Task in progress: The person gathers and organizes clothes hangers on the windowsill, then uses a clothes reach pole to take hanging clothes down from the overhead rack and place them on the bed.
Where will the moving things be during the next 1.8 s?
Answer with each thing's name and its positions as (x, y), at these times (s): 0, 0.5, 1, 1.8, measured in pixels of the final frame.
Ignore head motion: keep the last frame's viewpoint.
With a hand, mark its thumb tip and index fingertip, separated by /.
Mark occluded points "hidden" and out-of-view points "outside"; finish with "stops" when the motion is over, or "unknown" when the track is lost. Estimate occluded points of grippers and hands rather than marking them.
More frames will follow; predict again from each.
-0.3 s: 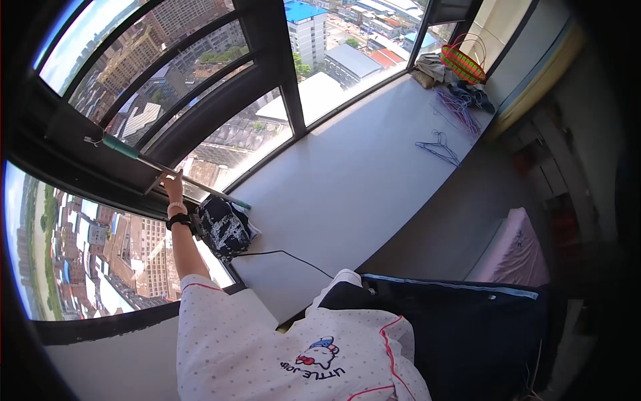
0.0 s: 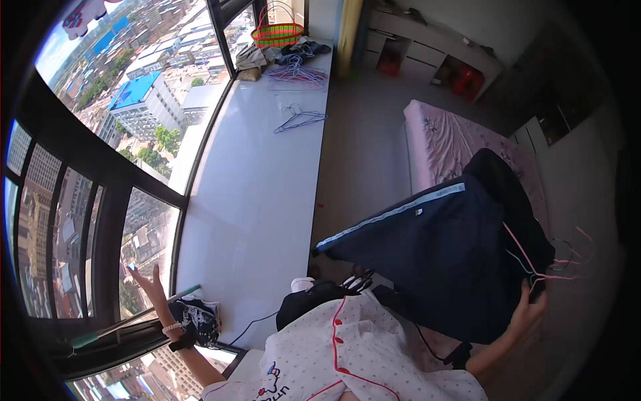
bunch of dark navy clothes on hangers: (451, 256) (500, 270) (533, 224) (540, 193)
left hand: (155, 266)/(128, 267) (476, 243)/(510, 220) (522, 207)/(527, 199) (560, 170)/(569, 157)
right hand: (528, 278)/(535, 273) (516, 285)/(522, 285) (535, 244)/(545, 243) (563, 213)/(570, 219)

